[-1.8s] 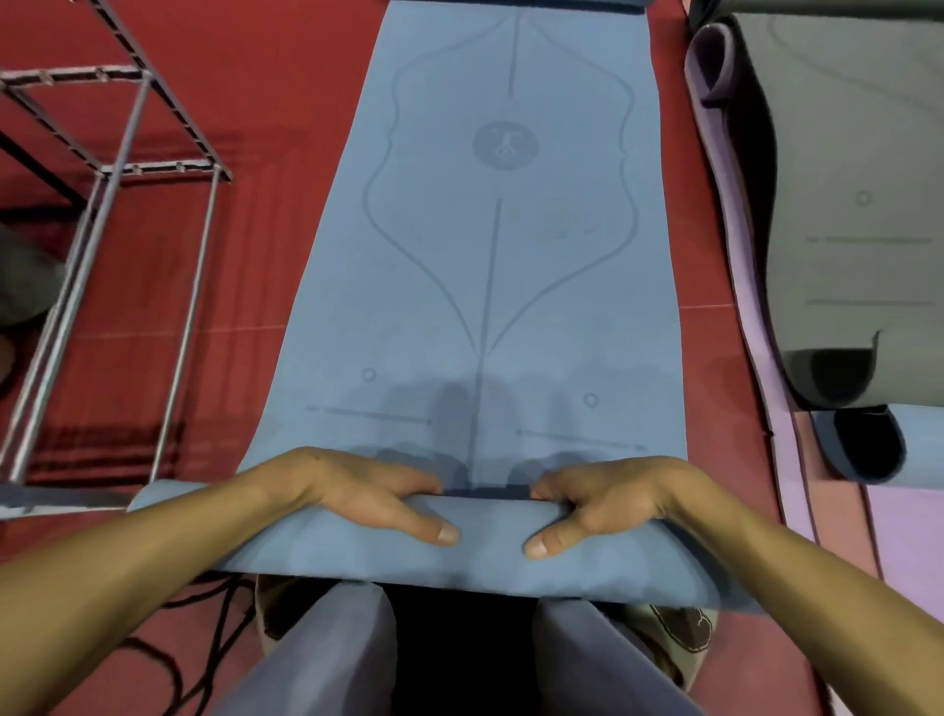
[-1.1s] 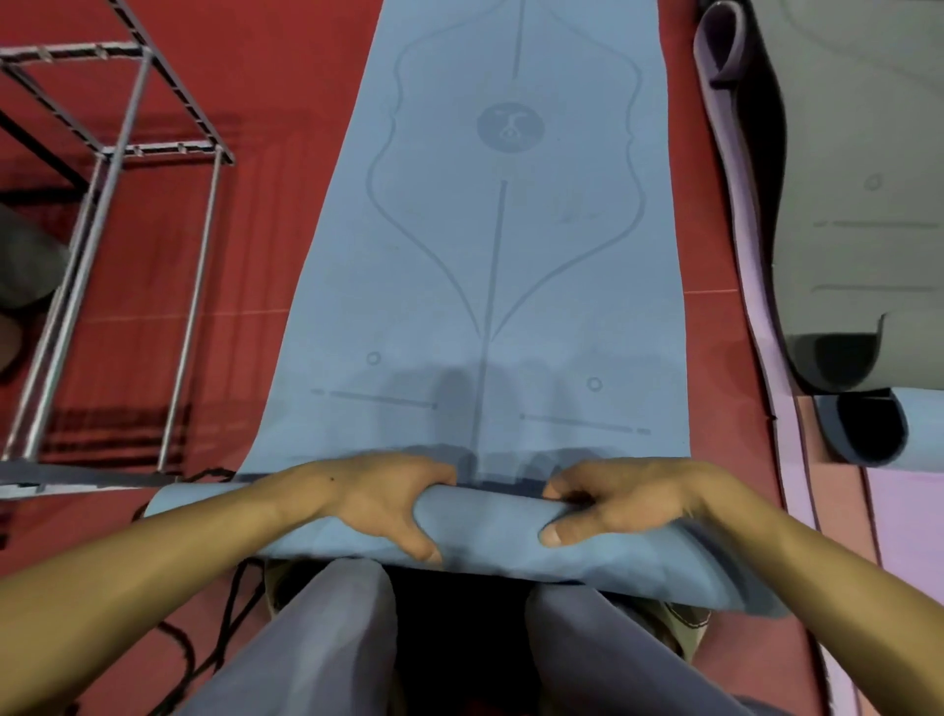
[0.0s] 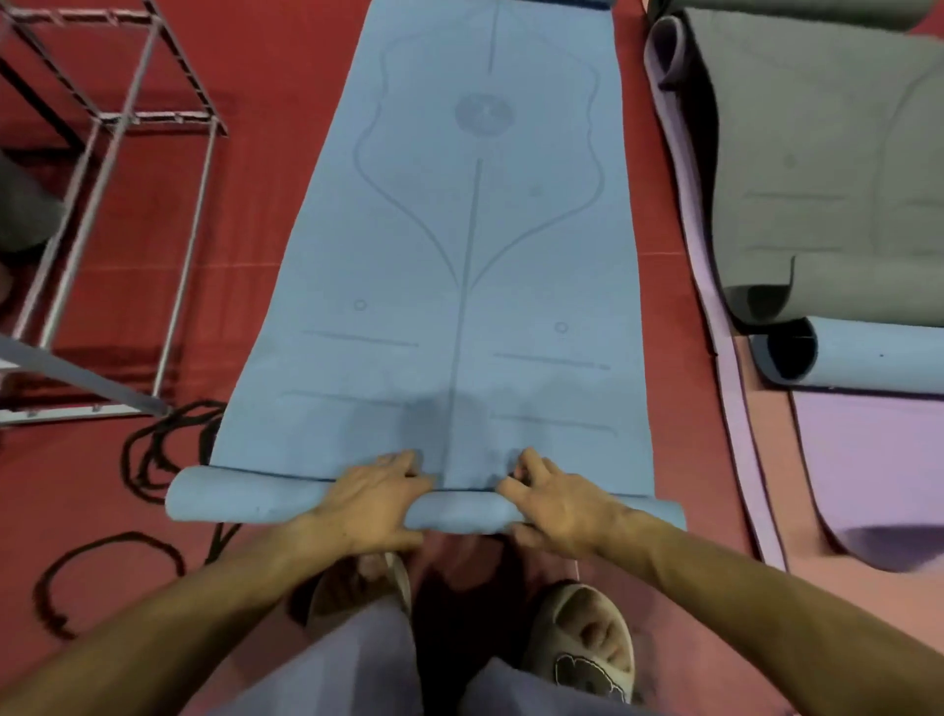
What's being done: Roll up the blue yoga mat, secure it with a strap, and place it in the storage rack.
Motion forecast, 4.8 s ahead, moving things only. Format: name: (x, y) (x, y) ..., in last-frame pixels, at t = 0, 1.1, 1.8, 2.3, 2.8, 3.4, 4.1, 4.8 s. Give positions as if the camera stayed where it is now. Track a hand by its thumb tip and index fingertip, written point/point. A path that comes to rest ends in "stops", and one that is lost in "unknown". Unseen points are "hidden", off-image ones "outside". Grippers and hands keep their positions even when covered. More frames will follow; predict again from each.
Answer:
blue yoga mat: (463, 288) (467, 285) (484, 273) (484, 278) (485, 272) (484, 262) (486, 243) (487, 234)
left hand: (424, 538)/(434, 486) (435, 478)/(438, 438) (431, 435)/(413, 415) (432, 438)/(409, 421) (435, 451)/(412, 417) (420, 424)/(415, 394) (414, 419)/(409, 371) (410, 399)/(404, 352)
right hand: (509, 533)/(501, 491) (515, 460)/(524, 455) (542, 473)/(547, 431) (541, 477)/(554, 442) (544, 439)/(550, 422) (545, 403)/(553, 398) (536, 396)/(556, 376) (564, 397)/(553, 357)

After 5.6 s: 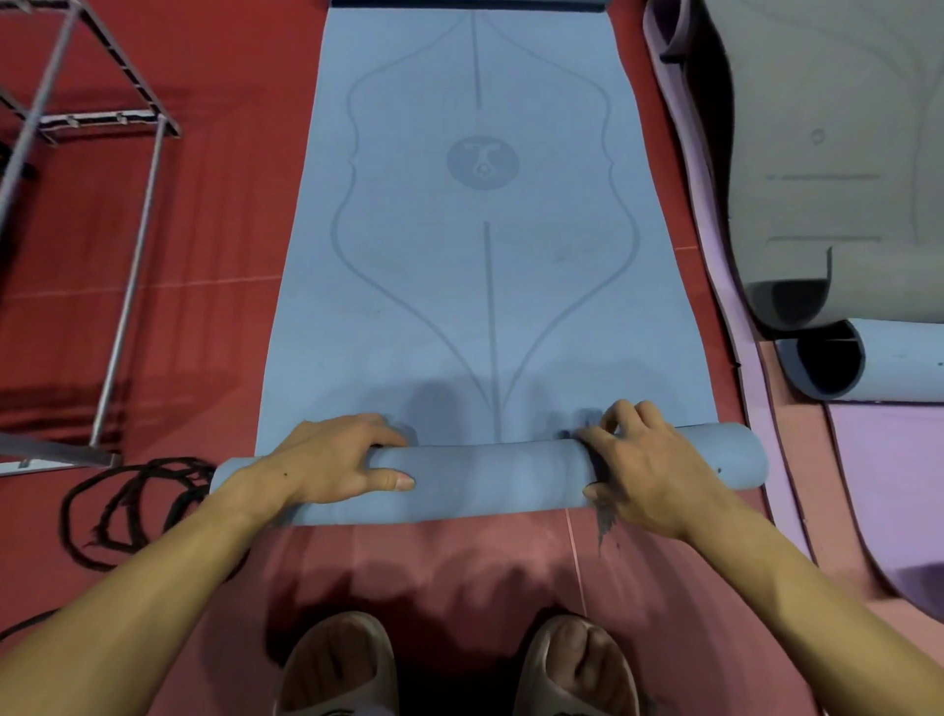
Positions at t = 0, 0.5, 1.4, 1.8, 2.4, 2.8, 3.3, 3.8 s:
blue yoga mat: (487, 281) (486, 273) (489, 262) (487, 247) (487, 237) (487, 226) (485, 216) (487, 216)
left hand: (414, 477)/(413, 446) (412, 444)/(407, 424) (404, 495)/(389, 432) (404, 430)/(398, 392) (385, 470)/(378, 395) (379, 423)/(392, 360) (388, 421)/(378, 351) (386, 422)/(382, 375)
right hand: (584, 493)/(574, 427) (558, 487)/(575, 420) (554, 438)/(573, 402) (562, 418)/(584, 386) (557, 438)/(590, 382) (572, 423)/(596, 358) (565, 407)/(587, 350) (571, 414)/(594, 366)

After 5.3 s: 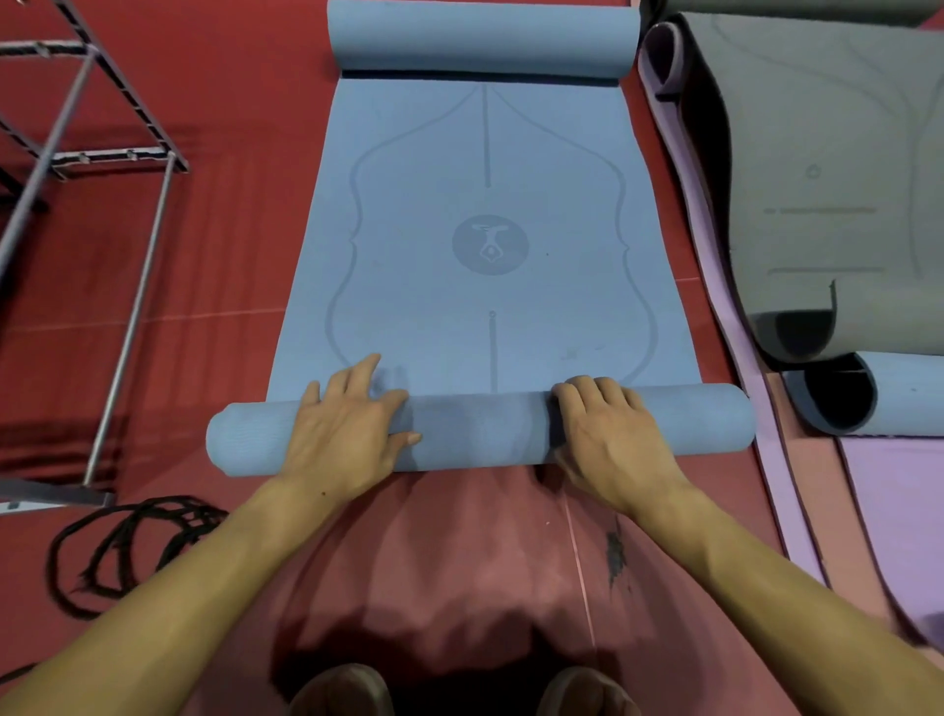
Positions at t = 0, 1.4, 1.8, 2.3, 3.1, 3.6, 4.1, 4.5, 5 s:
blue yoga mat: (488, 251) (480, 239) (485, 239) (494, 318) (490, 315) (489, 307) (487, 294) (489, 292) (497, 326)
left hand: (420, 434)/(406, 395) (422, 426)/(410, 350) (423, 417)/(410, 362) (406, 535)/(402, 496) (406, 524)/(430, 449) (420, 499)/(432, 429) (418, 456)/(420, 417) (409, 503)/(433, 420) (403, 518)/(436, 459)
right hand: (572, 446)/(571, 411) (546, 430)/(557, 362) (534, 412)/(550, 353) (550, 539)/(548, 447) (544, 498)/(552, 452) (539, 462)/(542, 437) (540, 524)/(540, 418) (538, 501)/(527, 421) (545, 532)/(549, 436)

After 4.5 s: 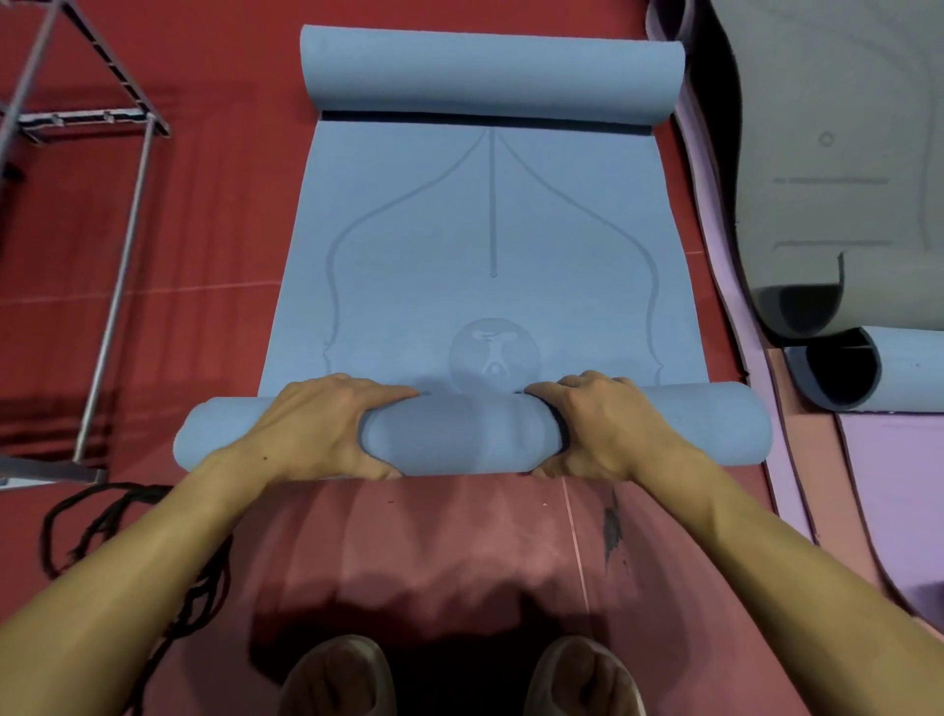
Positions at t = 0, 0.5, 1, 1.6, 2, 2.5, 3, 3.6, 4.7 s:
blue yoga mat: (487, 263) (494, 299) (495, 296) (494, 284) (491, 273) (496, 261) (497, 254) (495, 237) (496, 357)
left hand: (405, 478)/(428, 395) (399, 493)/(432, 434) (407, 496)/(418, 418) (420, 463)/(430, 382) (418, 423)/(407, 370) (435, 466)/(394, 373) (438, 428)/(406, 353) (434, 392)/(389, 332) (403, 532)/(412, 450)
right hand: (535, 476)/(524, 397) (541, 506)/(546, 412) (540, 498)/(560, 421) (545, 451)/(572, 402) (537, 450)/(568, 386) (538, 413)/(571, 359) (531, 395)/(578, 348) (536, 397)/(589, 329) (567, 535)/(572, 438)

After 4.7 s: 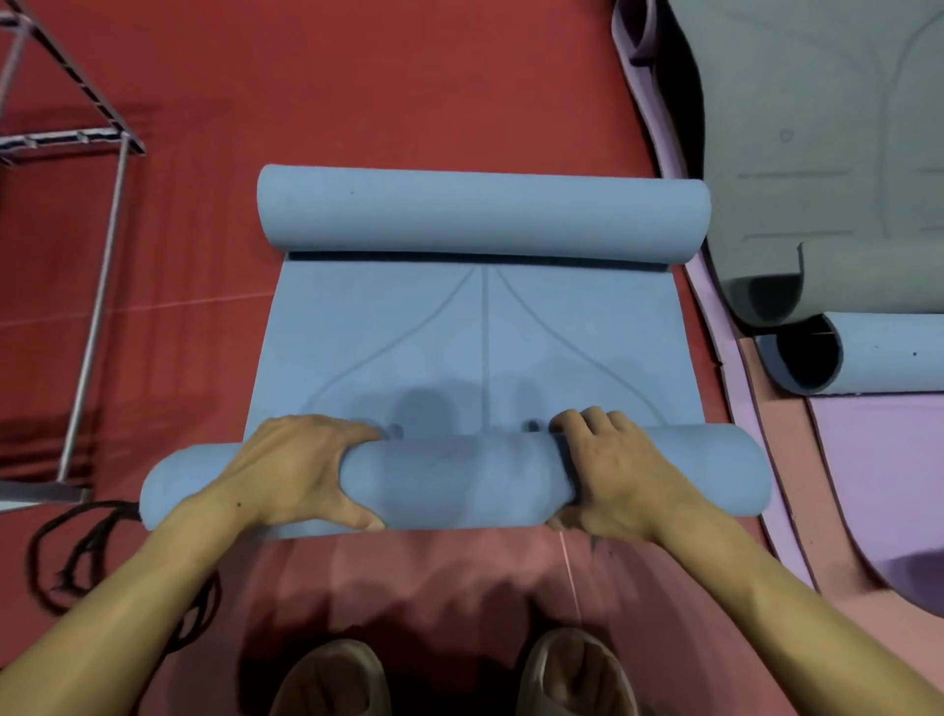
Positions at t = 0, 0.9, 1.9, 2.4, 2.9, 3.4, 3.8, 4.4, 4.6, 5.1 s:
blue yoga mat: (475, 357) (476, 332) (475, 314) (473, 303) (471, 295) (471, 284) (467, 273) (465, 385) (458, 438) (453, 413)
left hand: (389, 532)/(396, 452) (428, 458)/(419, 383) (423, 476)/(391, 377) (431, 418)/(400, 346) (419, 375)/(395, 327) (425, 380)/(389, 315) (403, 379)/(394, 293) (407, 492)/(410, 408) (408, 560)/(418, 469) (406, 525)/(415, 425)
right hand: (550, 527)/(553, 434) (541, 444)/(544, 381) (535, 415)/(549, 353) (526, 415)/(540, 341) (535, 391)/(550, 322) (535, 348)/(553, 306) (528, 352)/(552, 286) (546, 482)/(548, 375) (564, 529)/(555, 423) (558, 502)/(546, 394)

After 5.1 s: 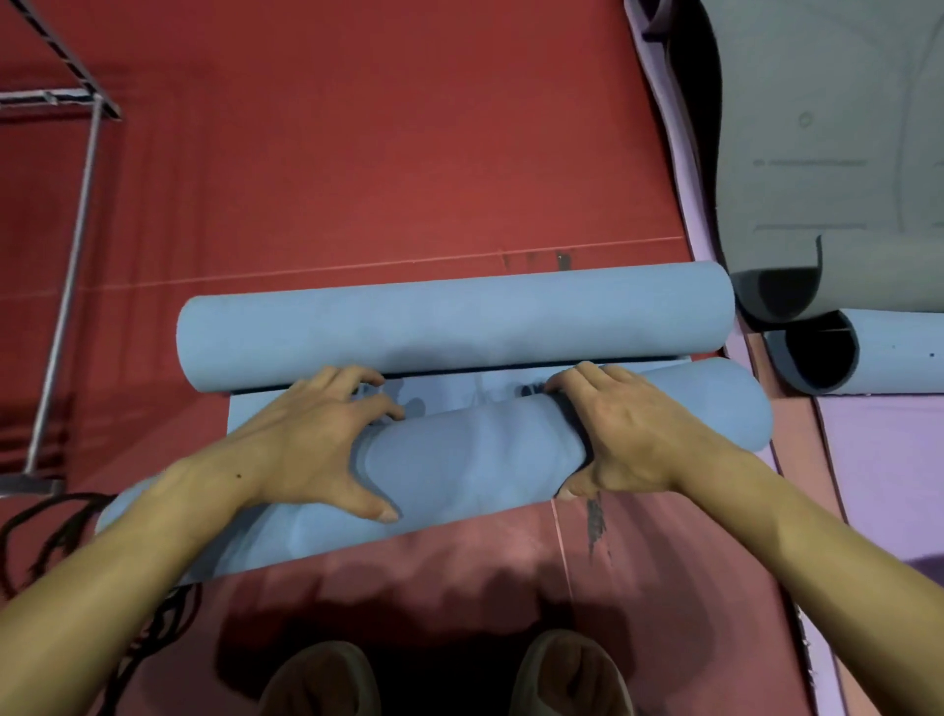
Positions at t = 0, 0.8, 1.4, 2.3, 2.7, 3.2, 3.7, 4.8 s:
blue yoga mat: (450, 409) (449, 373) (446, 346) (447, 329) (446, 384) (448, 438) (449, 416) (444, 376)
left hand: (399, 529)/(409, 421) (412, 455)/(412, 368) (408, 389)/(396, 346) (412, 418)/(381, 320) (388, 477)/(388, 381) (377, 532)/(392, 426) (410, 514)/(413, 406) (395, 374)/(387, 351)
right hand: (559, 505)/(548, 390) (542, 463)/(536, 360) (532, 423)/(540, 334) (529, 413)/(539, 296) (542, 459)/(530, 354) (553, 526)/(515, 406) (552, 491)/(522, 377) (534, 421)/(554, 331)

